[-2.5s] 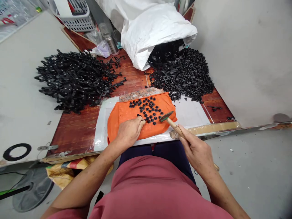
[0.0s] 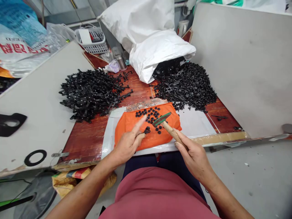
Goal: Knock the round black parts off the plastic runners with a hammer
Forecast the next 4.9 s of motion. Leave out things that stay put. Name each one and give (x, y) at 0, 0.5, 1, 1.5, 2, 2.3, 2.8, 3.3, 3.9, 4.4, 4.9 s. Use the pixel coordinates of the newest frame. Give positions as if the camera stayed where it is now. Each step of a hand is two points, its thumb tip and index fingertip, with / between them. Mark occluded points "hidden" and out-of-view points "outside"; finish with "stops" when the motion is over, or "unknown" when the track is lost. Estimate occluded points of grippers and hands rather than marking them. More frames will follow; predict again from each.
wooden-handled hammer: (174, 134) (165, 132) (177, 136) (187, 143) (186, 142) (180, 134) (177, 137) (195, 131) stops
black plastic runner: (146, 131) (156, 157) (151, 146) (153, 139) (155, 140) (154, 140) (153, 140) (128, 119) hidden hidden hidden
left hand: (141, 133)/(144, 120) (157, 142)/(157, 140) (151, 137)/(152, 135) (155, 127)/(152, 129) (154, 129)/(153, 131) (153, 129)/(153, 130) (152, 129)/(151, 130) (127, 109)/(126, 109) (151, 124)/(150, 125) (151, 119)/(150, 119) (144, 127)/(145, 129)
right hand: (178, 143)/(173, 129) (162, 143)/(162, 141) (173, 142)/(170, 140) (188, 149)/(185, 141) (188, 147)/(185, 137) (182, 140)/(178, 127) (179, 142)/(175, 130) (195, 137)/(192, 125) (195, 134)/(193, 125) stops

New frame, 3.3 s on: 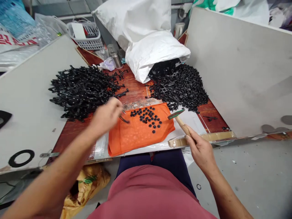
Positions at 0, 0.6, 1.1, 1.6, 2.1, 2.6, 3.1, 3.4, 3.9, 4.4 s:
black plastic runner: hidden hidden hidden hidden hidden hidden hidden hidden (121, 96) (122, 116)
left hand: (121, 109)/(121, 108) (146, 123)/(145, 124) (146, 118)/(145, 119) (139, 126)/(140, 128) (131, 115)/(132, 114) (139, 115)/(139, 116) (168, 89)/(167, 87) (167, 86)/(165, 86) (123, 98)/(126, 100) (123, 112)/(121, 119)

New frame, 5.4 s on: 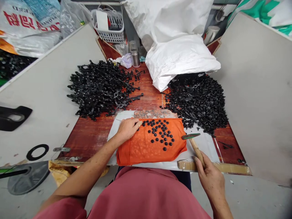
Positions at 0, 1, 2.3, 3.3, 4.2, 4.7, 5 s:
wooden-handled hammer: (199, 155) (163, 133) (165, 131) (168, 136) (183, 135) (187, 139) (185, 138)
black plastic runner: (142, 123) (140, 124) (134, 131) (143, 129) (140, 126) stops
left hand: (140, 122)/(137, 128) (138, 123)/(137, 129) (132, 130)/(139, 125) (140, 121)/(142, 123) (140, 118)/(140, 119) (141, 118)/(141, 120) (141, 119)/(141, 121)
right hand: (196, 158)/(198, 151) (163, 134)/(160, 125) (164, 134)/(161, 124) (165, 139)/(162, 135) (181, 140)/(178, 133) (185, 144)/(183, 137) (183, 144)/(182, 137)

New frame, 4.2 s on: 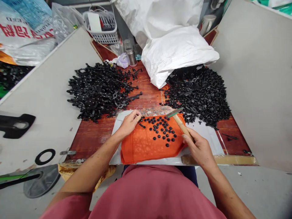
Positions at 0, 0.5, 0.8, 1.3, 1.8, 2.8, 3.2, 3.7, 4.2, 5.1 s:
wooden-handled hammer: (185, 130) (189, 134) (187, 133) (170, 128) (165, 124) (179, 133) (183, 136) (182, 137) (181, 138) (176, 137)
black plastic runner: (141, 124) (142, 124) (142, 125) (142, 125) (142, 126) (146, 130) stops
left hand: (141, 116)/(140, 118) (142, 117)/(141, 119) (142, 118)/(142, 120) (141, 116)/(142, 119) (140, 116)/(142, 118) (141, 130)/(144, 126) (142, 129)/(144, 126) (140, 128)/(144, 125) (140, 128)/(143, 125) (142, 130)/(143, 127)
right hand: (183, 135)/(180, 128) (188, 139)/(186, 132) (186, 139)/(184, 132) (170, 130)/(165, 120) (163, 127)/(160, 117) (179, 134)/(175, 124) (183, 139)/(179, 128) (181, 140)/(178, 129) (180, 140)/(177, 130) (176, 140)/(171, 128)

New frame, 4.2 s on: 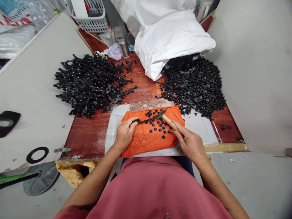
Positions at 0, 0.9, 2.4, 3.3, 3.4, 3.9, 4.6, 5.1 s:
wooden-handled hammer: (177, 129) (172, 128) (196, 132) (194, 134) (195, 134) (195, 132) stops
black plastic runner: hidden hidden hidden hidden (189, 84) (148, 96) (137, 114) (138, 115)
left hand: (135, 122)/(138, 119) (137, 124)/(139, 121) (113, 72)/(113, 72) (192, 91)/(193, 93) (190, 87)/(192, 87) (150, 95)/(146, 101) (139, 110)/(134, 117) (139, 111)/(135, 118)
right hand: (176, 131)/(173, 122) (172, 132)/(167, 120) (196, 135)/(194, 125) (195, 136)/(193, 127) (196, 136)/(193, 127) (194, 135)/(193, 127) stops

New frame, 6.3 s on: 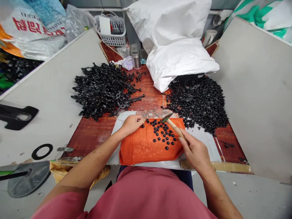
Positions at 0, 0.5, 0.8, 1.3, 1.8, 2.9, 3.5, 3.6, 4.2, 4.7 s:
wooden-handled hammer: (182, 134) (180, 135) (172, 130) (166, 130) (170, 125) (168, 131) (167, 130) (167, 131) (184, 143) (187, 149)
black plastic runner: (141, 123) (141, 124) (142, 124) (141, 126) (143, 125) (143, 127) (140, 122) (142, 118) (147, 145) (152, 149)
left hand: (143, 120)/(142, 125) (144, 120)/(141, 126) (144, 120)/(141, 126) (144, 120)/(140, 127) (145, 120)/(141, 126) (143, 121)/(144, 123) (140, 125)/(138, 118) (142, 121)/(141, 115) (145, 136)/(143, 145) (151, 142)/(145, 150)
right hand: (182, 138)/(179, 128) (180, 138)/(177, 129) (173, 134)/(169, 122) (166, 132)/(162, 120) (170, 130)/(168, 118) (165, 132)/(161, 121) (165, 132)/(162, 121) (165, 132)/(161, 121) (184, 145)/(179, 132) (187, 154)/(183, 141)

